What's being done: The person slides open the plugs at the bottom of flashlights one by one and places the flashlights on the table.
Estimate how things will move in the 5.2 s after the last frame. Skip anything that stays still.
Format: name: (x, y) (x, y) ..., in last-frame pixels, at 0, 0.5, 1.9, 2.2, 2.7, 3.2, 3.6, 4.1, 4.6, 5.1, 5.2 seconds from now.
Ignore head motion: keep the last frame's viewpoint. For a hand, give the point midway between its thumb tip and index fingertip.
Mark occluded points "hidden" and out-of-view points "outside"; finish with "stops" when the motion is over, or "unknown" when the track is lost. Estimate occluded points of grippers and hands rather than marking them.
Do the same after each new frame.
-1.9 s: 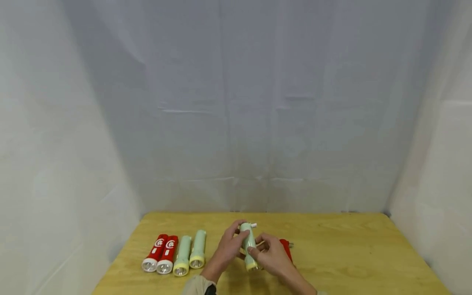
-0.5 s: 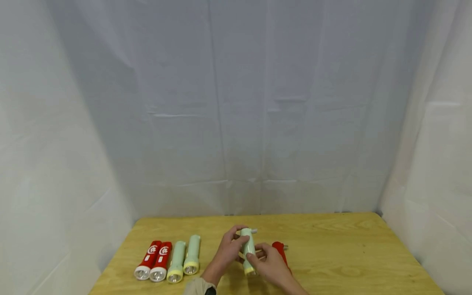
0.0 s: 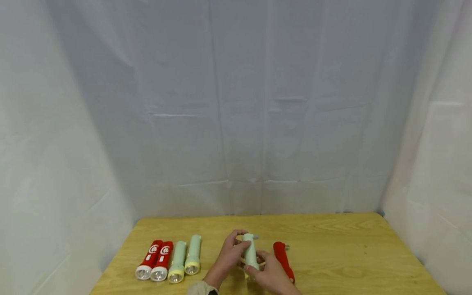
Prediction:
pale green flashlight with yellow rim: (251, 255) (253, 259) (256, 264) (256, 264) (257, 265) (258, 264) (260, 264) stops
left hand: (243, 234) (244, 238) (248, 244) (248, 244) (249, 244) stops
right hand: (242, 255) (245, 259) (248, 265) (248, 266) (249, 267) (250, 266) (252, 266) (254, 267) (253, 268) (254, 265) (254, 261)

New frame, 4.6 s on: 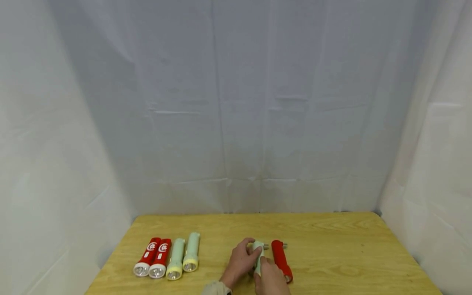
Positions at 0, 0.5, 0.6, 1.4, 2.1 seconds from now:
left hand: (252, 241) (252, 241) (251, 241) (231, 238) (197, 240)
right hand: (250, 265) (251, 263) (252, 259) (238, 240) (211, 238)

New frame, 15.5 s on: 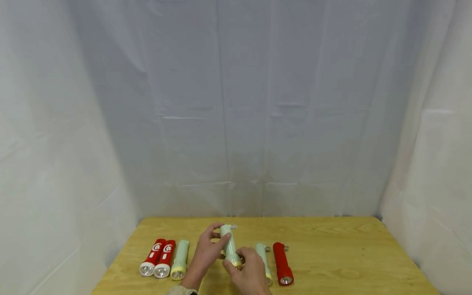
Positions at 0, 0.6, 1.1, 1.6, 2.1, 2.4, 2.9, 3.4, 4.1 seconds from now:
pale green flashlight with yellow rim: (229, 246) (232, 248) (234, 251) (237, 255) (240, 257) (239, 257) (241, 259) (243, 258) (245, 258)
left hand: (221, 226) (225, 230) (228, 234) (230, 239) (234, 242) (235, 244) (237, 245) (238, 244) (241, 243)
right hand: (222, 255) (224, 255) (225, 259) (228, 264) (231, 266) (231, 268) (232, 272) (233, 270) (235, 269)

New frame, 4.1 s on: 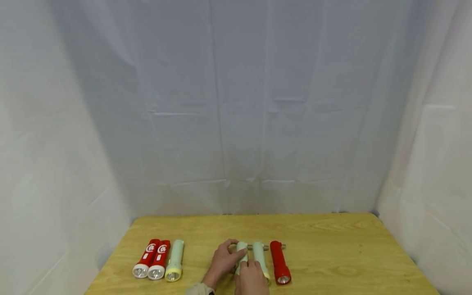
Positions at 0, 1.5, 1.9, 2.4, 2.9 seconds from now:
left hand: (238, 243) (235, 241) (229, 238) (214, 238) (199, 239)
right hand: (232, 270) (233, 261) (227, 249) (223, 250) (228, 255)

